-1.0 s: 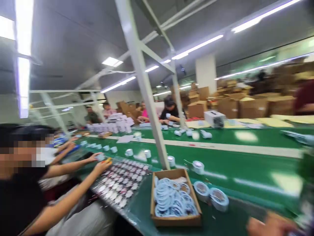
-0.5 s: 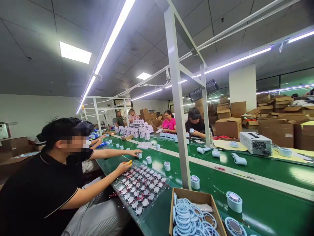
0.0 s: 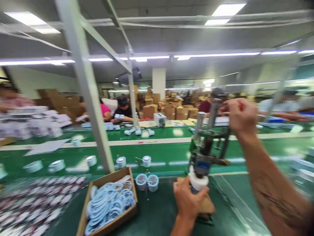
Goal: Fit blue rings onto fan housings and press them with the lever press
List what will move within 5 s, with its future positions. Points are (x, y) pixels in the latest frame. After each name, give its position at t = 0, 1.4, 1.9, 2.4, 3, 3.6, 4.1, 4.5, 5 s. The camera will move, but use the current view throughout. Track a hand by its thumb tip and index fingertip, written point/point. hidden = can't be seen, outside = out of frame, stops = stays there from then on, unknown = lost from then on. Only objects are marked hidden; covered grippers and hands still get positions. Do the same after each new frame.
light blue fan housing: (197, 187) (197, 190) hidden hidden (224, 221) (224, 221) hidden hidden hidden
light blue fan housing: (153, 182) (153, 182) (153, 182) (153, 182) (162, 191) (169, 195) (165, 200) (165, 201) (164, 202)
left hand: (204, 188)/(194, 179) (205, 200)/(195, 181) (219, 229)/(206, 213) (151, 203)/(159, 193) (140, 218)/(147, 221) outside (126, 204)/(128, 196) (124, 207)/(127, 202) (114, 214)/(116, 212)

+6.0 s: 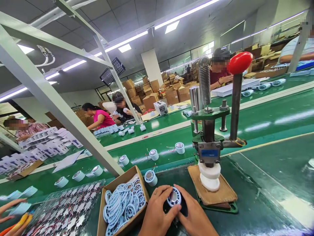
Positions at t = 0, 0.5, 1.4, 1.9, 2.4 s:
light blue fan housing: (174, 198) (174, 198) (175, 200) (175, 201) (185, 195)
blue plastic ring: (174, 196) (173, 196) (175, 198) (175, 199) (184, 193)
left hand: (178, 205)/(176, 190) (177, 205)/(174, 186) (175, 210)/(171, 190) (174, 208)/(170, 189) (188, 200)/(178, 184)
right hand: (178, 207)/(174, 188) (178, 207)/(174, 185) (179, 209)/(175, 189) (181, 210)/(175, 188) (201, 199)/(192, 181)

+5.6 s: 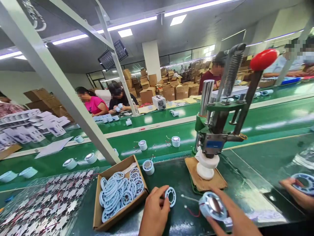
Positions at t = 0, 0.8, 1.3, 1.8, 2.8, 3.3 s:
light blue fan housing: (212, 206) (189, 199) (189, 198) (188, 198) (188, 199) (188, 192)
blue plastic ring: (170, 197) (178, 183) (189, 196) (188, 196) (188, 197) (188, 190)
left hand: (167, 198)/(170, 189) (182, 191)/(173, 173) (192, 209)/(186, 188) (193, 206)/(184, 187) (194, 207)/(183, 190) (193, 199)/(183, 183)
right hand: (213, 212)/(211, 190) (192, 209)/(188, 185) (195, 208)/(187, 188) (197, 208)/(189, 184) (198, 208)/(191, 186) (205, 211)/(196, 182)

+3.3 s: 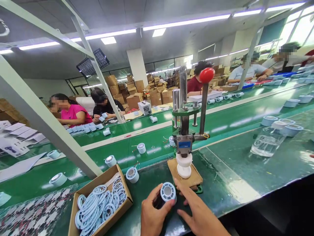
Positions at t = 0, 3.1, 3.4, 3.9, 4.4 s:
light blue fan housing: hidden (171, 207) (165, 203) stops
blue plastic ring: hidden (151, 195) (164, 200) stops
left hand: (171, 199)/(164, 185) (147, 209)/(147, 184) (160, 219)/(168, 190) (160, 213)/(164, 204) (161, 217)/(160, 191)
right hand: (183, 208)/(175, 182) (173, 216)/(168, 193) (169, 214)/(163, 187) (167, 211)/(163, 188) (169, 212)/(166, 189)

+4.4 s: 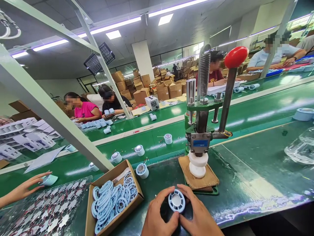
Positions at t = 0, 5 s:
left hand: (173, 217)/(172, 191) (162, 211)/(166, 202)
right hand: (181, 213)/(177, 188) (184, 204)/(182, 190)

